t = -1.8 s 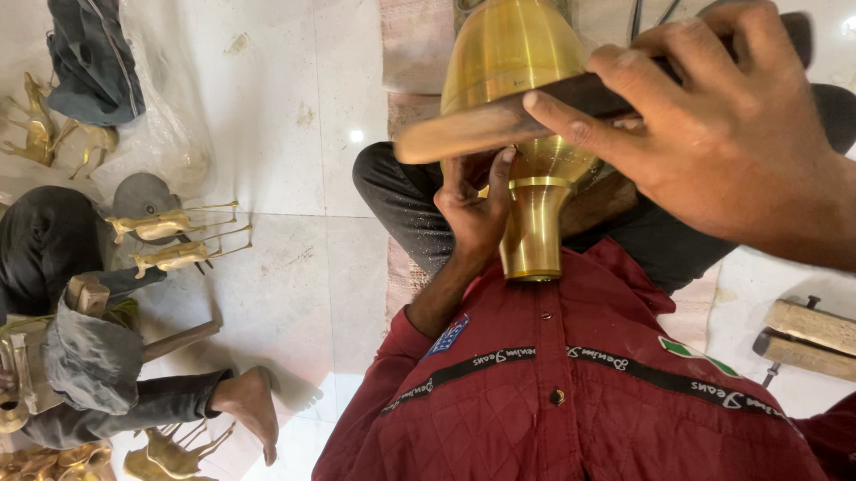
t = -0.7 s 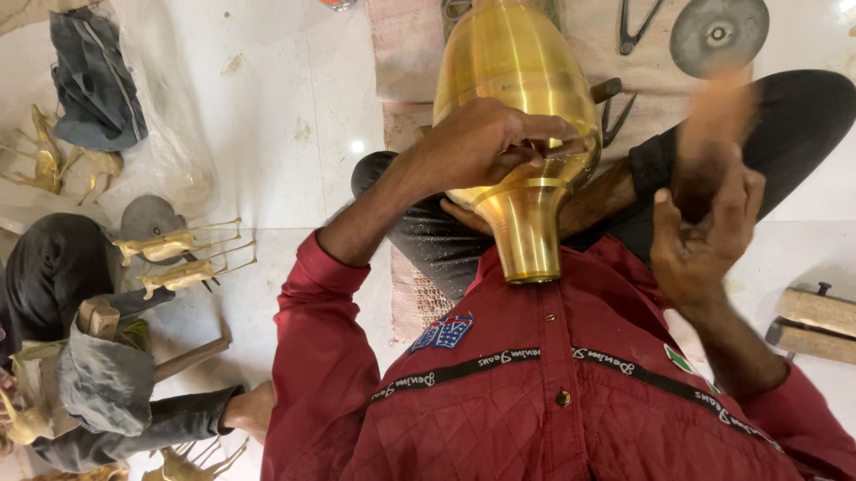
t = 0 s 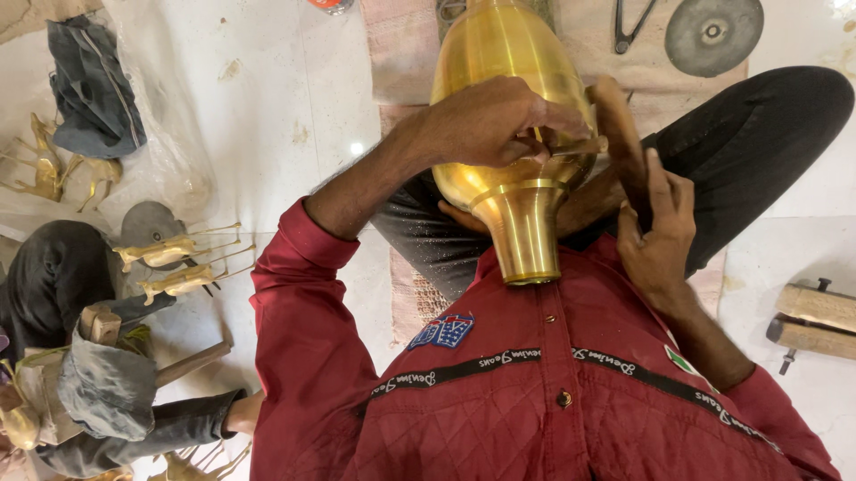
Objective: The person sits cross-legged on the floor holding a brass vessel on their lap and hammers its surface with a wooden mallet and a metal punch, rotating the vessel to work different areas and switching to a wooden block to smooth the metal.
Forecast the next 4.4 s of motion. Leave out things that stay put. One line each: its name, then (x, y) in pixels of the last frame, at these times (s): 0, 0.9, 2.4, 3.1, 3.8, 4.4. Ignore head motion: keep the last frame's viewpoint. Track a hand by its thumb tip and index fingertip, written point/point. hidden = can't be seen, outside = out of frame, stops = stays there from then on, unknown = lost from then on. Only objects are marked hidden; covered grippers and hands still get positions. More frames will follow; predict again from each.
flat wooden mallet: (626, 154) (655, 141) (594, 105) (645, 150) (686, 181) (658, 179)
metal punch: (572, 148) (562, 141) (517, 129) (559, 156) (556, 172) (551, 174)
left hand: (547, 162)/(588, 132) (537, 150)/(577, 123) (507, 159)/(516, 124) (536, 162)/(570, 143) (534, 170)/(568, 158) (525, 173)/(561, 160)
right hand: (633, 204)/(655, 148) (646, 197)/(683, 147) (680, 141)/(637, 101) (647, 194)/(680, 157) (645, 196)/(701, 168) (639, 199)/(685, 170)

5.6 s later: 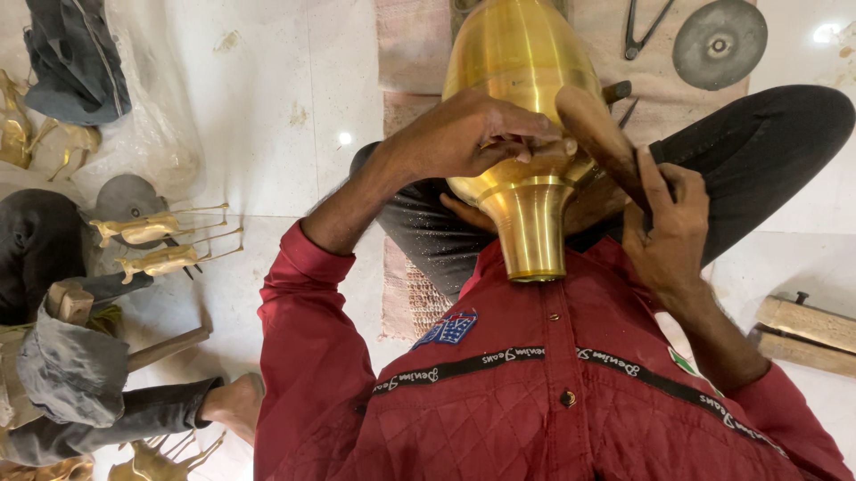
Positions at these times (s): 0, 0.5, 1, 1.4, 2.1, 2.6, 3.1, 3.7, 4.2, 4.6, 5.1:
flat wooden mallet: (610, 147) (614, 143) (622, 91) (574, 102) (589, 118) (611, 114) (644, 117) (571, 84) (524, 100) (547, 84) (571, 67)
metal punch: (551, 146) (535, 147) (535, 127) (506, 141) (510, 130) (539, 144) (538, 142) (508, 130) (476, 150) (471, 150) (466, 152)
left hand: (525, 152)/(564, 131) (524, 158)/(562, 136) (512, 148)/(531, 114) (500, 158)/(511, 129) (505, 150)/(516, 119) (516, 156)/(543, 128) (510, 156)/(535, 129) (502, 155)/(515, 122) (490, 162)/(482, 142) (487, 163)/(472, 147) (485, 163)/(469, 149)
right hand: (633, 204)/(644, 153) (657, 191)/(661, 152) (667, 137)/(670, 75) (649, 110)/(606, 90) (667, 147)/(626, 108) (662, 164)/(663, 121) (652, 148)/(681, 97) (650, 105)/(609, 73) (592, 102)/(520, 81) (569, 105)/(523, 81) (585, 84)/(548, 54)

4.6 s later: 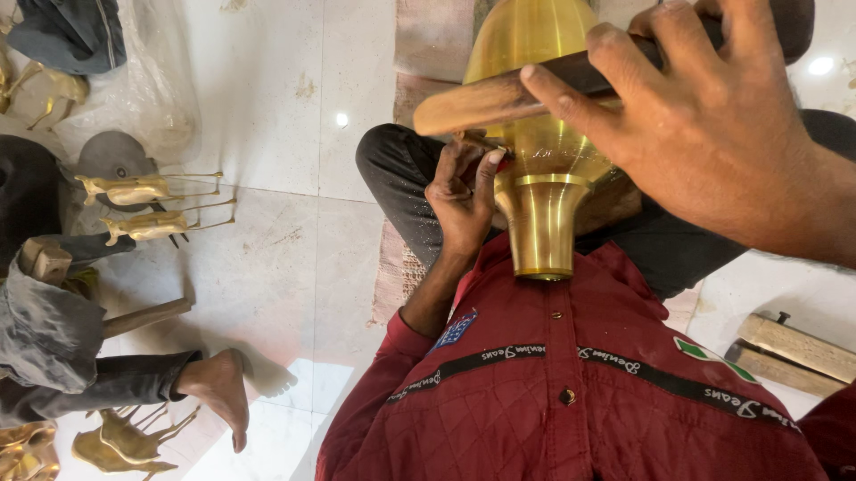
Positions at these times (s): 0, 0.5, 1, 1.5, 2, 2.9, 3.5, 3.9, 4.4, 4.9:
flat wooden mallet: (575, 80) (598, 67) (560, 84) (562, 83) (638, 102) (621, 149) (643, 143) (630, 128) (626, 129) (651, 114)
metal punch: (481, 142) (477, 143) (482, 150) (493, 134) (527, 133) (565, 149) (563, 151) (564, 145) (542, 142) (541, 139)
left hand: (496, 157)/(483, 139) (495, 157)/(480, 141) (494, 156)/(478, 138) (503, 151)/(499, 132) (514, 155)/(532, 124) (540, 154)/(580, 142) (527, 155)/(574, 138) (531, 151)/(568, 133) (517, 155)/(548, 127) (518, 153)/(546, 124)
right hand: (595, 105)/(552, 75) (610, 85)/(577, 50) (579, 113)/(527, 89) (636, 102)/(577, 74) (666, 152)/(687, 90) (644, 205)/(667, 161) (668, 189)/(696, 154) (667, 194)/(673, 143) (654, 187)/(670, 137) (664, 159)/(695, 101)

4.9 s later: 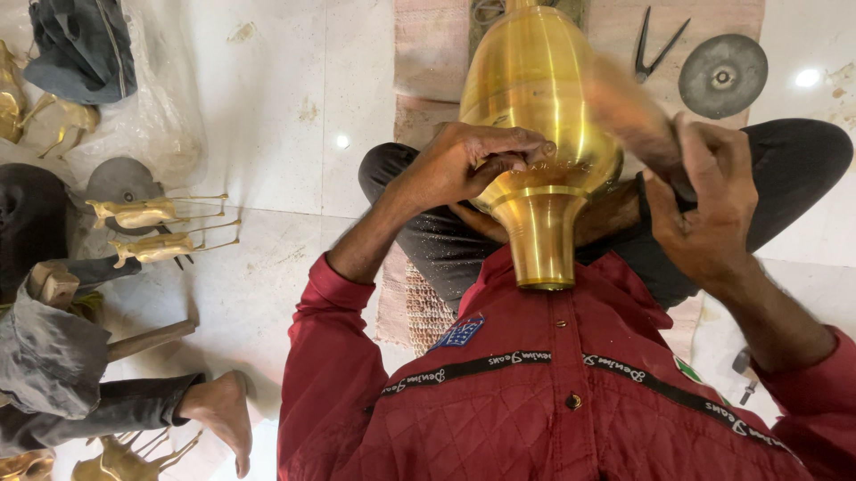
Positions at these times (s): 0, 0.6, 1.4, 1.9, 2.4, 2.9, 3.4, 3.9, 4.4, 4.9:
flat wooden mallet: (642, 127) (581, 108) (634, 167) (601, 188) (631, 211) (596, 193) (617, 197) (611, 153) (602, 148) (615, 167)
metal punch: (538, 154) (511, 143) (543, 171) (542, 181) (542, 191) (538, 190) (535, 188) (520, 164) (535, 162) (533, 169)
left hand: (516, 168)/(541, 139) (504, 162)/(518, 129) (510, 179)/(543, 156) (510, 184)/(540, 177) (509, 231)/(549, 175) (499, 233)/(542, 183) (500, 234)/(538, 174) (505, 172)/(524, 154) (508, 173)/(539, 146) (511, 174)/(539, 154)
right hand: (657, 169)/(684, 113) (660, 137)/(617, 102) (659, 193)/(677, 156) (646, 207)/(640, 185) (652, 208)/(667, 187) (643, 211)/(635, 192) (648, 205)/(657, 184) (657, 200)/(655, 157) (662, 187)/(643, 148) (661, 192)/(662, 154)

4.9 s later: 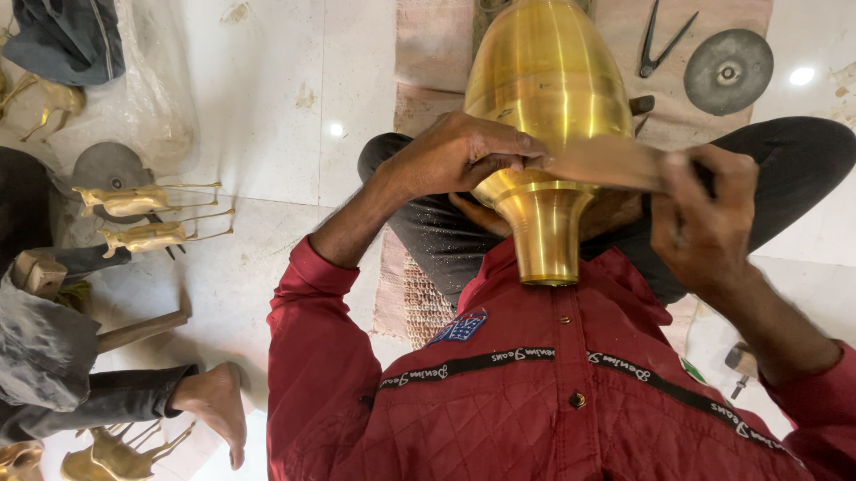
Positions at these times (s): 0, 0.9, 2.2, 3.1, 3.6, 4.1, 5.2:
brass vase: (547, 118) (547, 118) (547, 118) (542, 121) (544, 118) (542, 116) (570, 138)
flat wooden mallet: (618, 163) (582, 119) (518, 109) (631, 195) (594, 183) (560, 192) (703, 165)
metal punch: (535, 163) (511, 151) (479, 154) (485, 270) hidden hidden (453, 174)
left hand: (512, 168)/(542, 148) (508, 165)/(518, 135) (486, 171)/(469, 141) (503, 220)/(516, 210) (516, 236)/(508, 211) (524, 255)/(497, 209) (443, 182)/(450, 164)
right hand: (662, 189)/(666, 151) (637, 139)/(613, 108) (593, 107)/(525, 92) (598, 205)/(593, 202) (552, 246)/(560, 235) (543, 273)/(542, 251) (676, 222)/(661, 212)

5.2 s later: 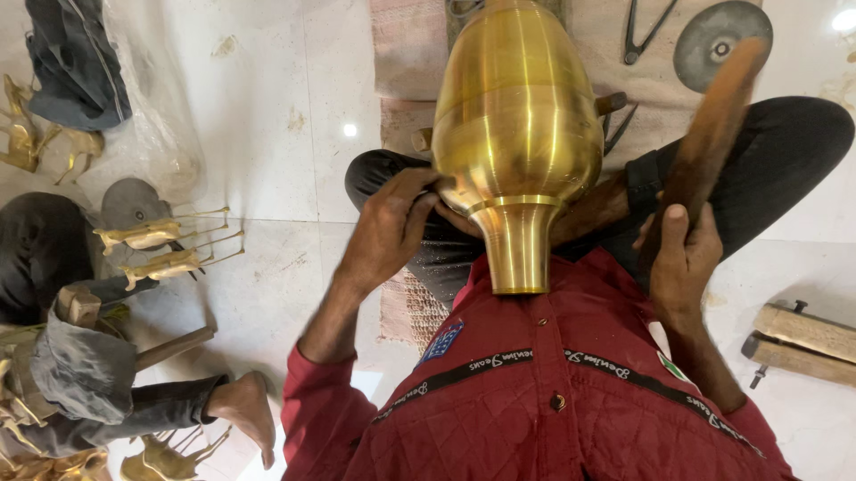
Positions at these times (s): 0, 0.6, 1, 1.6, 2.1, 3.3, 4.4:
flat wooden mallet: (702, 150) (605, 177) (605, 186) (682, 201) (647, 166) (647, 129) (624, 128)
metal punch: (439, 184) (593, 138) (599, 168) (603, 180) (598, 166) (581, 139) (515, 156)
left hand: (429, 193)/(436, 174) (574, 162)/(610, 121) (566, 177)/(611, 163) (567, 181)/(616, 174) (565, 170)/(601, 159) (555, 154)/(588, 123) (524, 172)/(518, 143)
right hand: (676, 212)/(662, 201) (593, 236)/(618, 191) (592, 237)/(622, 188) (619, 223)/(681, 188) (636, 210)/(689, 166) (678, 187)/(700, 140) (704, 170)/(660, 123)

